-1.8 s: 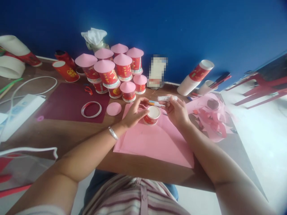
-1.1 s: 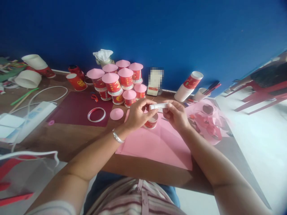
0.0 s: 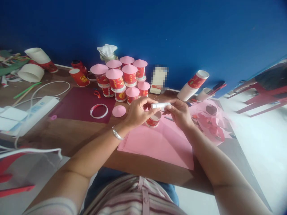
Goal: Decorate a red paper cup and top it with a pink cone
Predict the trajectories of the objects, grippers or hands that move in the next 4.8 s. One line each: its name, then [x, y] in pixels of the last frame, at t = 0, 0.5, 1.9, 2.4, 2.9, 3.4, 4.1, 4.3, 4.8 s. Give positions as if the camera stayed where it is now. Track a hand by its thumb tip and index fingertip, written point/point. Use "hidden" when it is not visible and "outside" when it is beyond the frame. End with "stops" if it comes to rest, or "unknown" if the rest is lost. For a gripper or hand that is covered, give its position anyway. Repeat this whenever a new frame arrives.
left hand: [160, 109]/[156, 106] [160, 105]/[154, 107] [146, 107]/[150, 102] [153, 100]/[152, 98] [154, 103]/[153, 100] [153, 108]/[154, 104] [149, 107]/[152, 106] stops
right hand: [166, 106]/[165, 105] [165, 107]/[167, 103] [169, 101]/[169, 102] [166, 103]/[167, 102] [162, 106]/[163, 105] [161, 109]/[161, 108] [161, 110]/[160, 104] stops

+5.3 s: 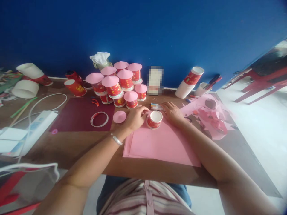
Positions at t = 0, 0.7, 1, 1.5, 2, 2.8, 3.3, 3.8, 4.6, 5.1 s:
pink paper cone: [119, 116] [122, 115] [124, 113] [157, 107] [160, 110] [157, 117] stops
left hand: [147, 113]/[149, 113] [117, 121]/[121, 113] [119, 114]/[123, 111] [151, 104]/[158, 102] [151, 102]/[151, 101] [155, 115]/[147, 117] [155, 115]/[147, 117] [155, 115]/[147, 118] stops
right hand: [161, 110]/[159, 105] [161, 110]/[159, 105] [161, 110]/[159, 104] [172, 100]/[165, 106] [170, 110]/[172, 116] [164, 114]/[167, 118] [164, 114]/[166, 119] [162, 118]/[165, 120] stops

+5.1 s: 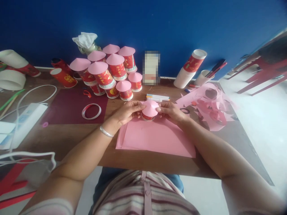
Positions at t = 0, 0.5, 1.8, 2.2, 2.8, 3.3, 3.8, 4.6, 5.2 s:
left hand: [146, 106]/[141, 110] [146, 106]/[140, 109] [151, 114]/[151, 101] [151, 113]/[152, 102] [150, 112]/[151, 99] [150, 111]/[150, 101] [148, 105]/[148, 101] [148, 99]/[144, 106] [150, 112]/[153, 101]
right hand: [156, 109]/[159, 113] [156, 109]/[160, 113] [151, 113]/[149, 101] [152, 111]/[148, 102] [152, 112]/[149, 100] [153, 112]/[149, 101] stops

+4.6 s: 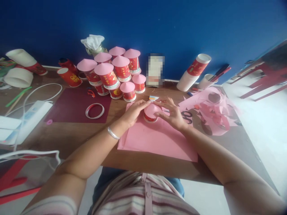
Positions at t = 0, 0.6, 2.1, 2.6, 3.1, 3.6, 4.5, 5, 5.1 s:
left hand: [152, 101]/[147, 107] [154, 114]/[156, 103] [152, 111]/[154, 102] [149, 106]/[149, 96] [144, 101]/[144, 101] [144, 101]/[144, 100] [153, 114]/[155, 102] [147, 102]/[147, 100] [147, 102]/[146, 104]
right hand: [155, 114]/[152, 103] [157, 112]/[153, 104] [158, 113]/[153, 101] [165, 93]/[159, 83] [163, 84]/[157, 76] [167, 86]/[161, 78] [155, 114]/[153, 102] stops

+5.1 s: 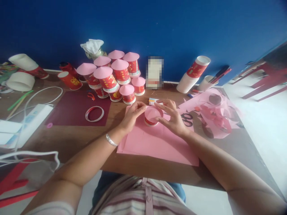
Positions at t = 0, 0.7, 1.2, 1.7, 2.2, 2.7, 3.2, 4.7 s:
left hand: [146, 106]/[145, 107] [150, 110]/[147, 116] [152, 115]/[150, 117] [152, 118]/[149, 118] [153, 106]/[149, 110] [155, 104]/[150, 110] [154, 104]/[150, 110] [154, 117]/[156, 103]

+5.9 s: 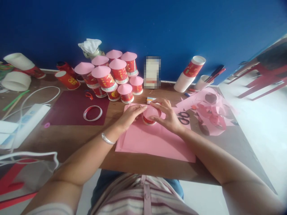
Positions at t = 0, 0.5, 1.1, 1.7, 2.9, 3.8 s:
left hand: [148, 105]/[142, 115] [148, 103]/[144, 112] [151, 102]/[149, 107] [152, 104]/[146, 109] [149, 108]/[145, 113] [145, 105]/[143, 102]
right hand: [149, 118]/[148, 104] [149, 119]/[148, 104] [149, 118]/[148, 104] [148, 118]/[147, 104] [148, 118]/[148, 105] [161, 107]/[158, 97]

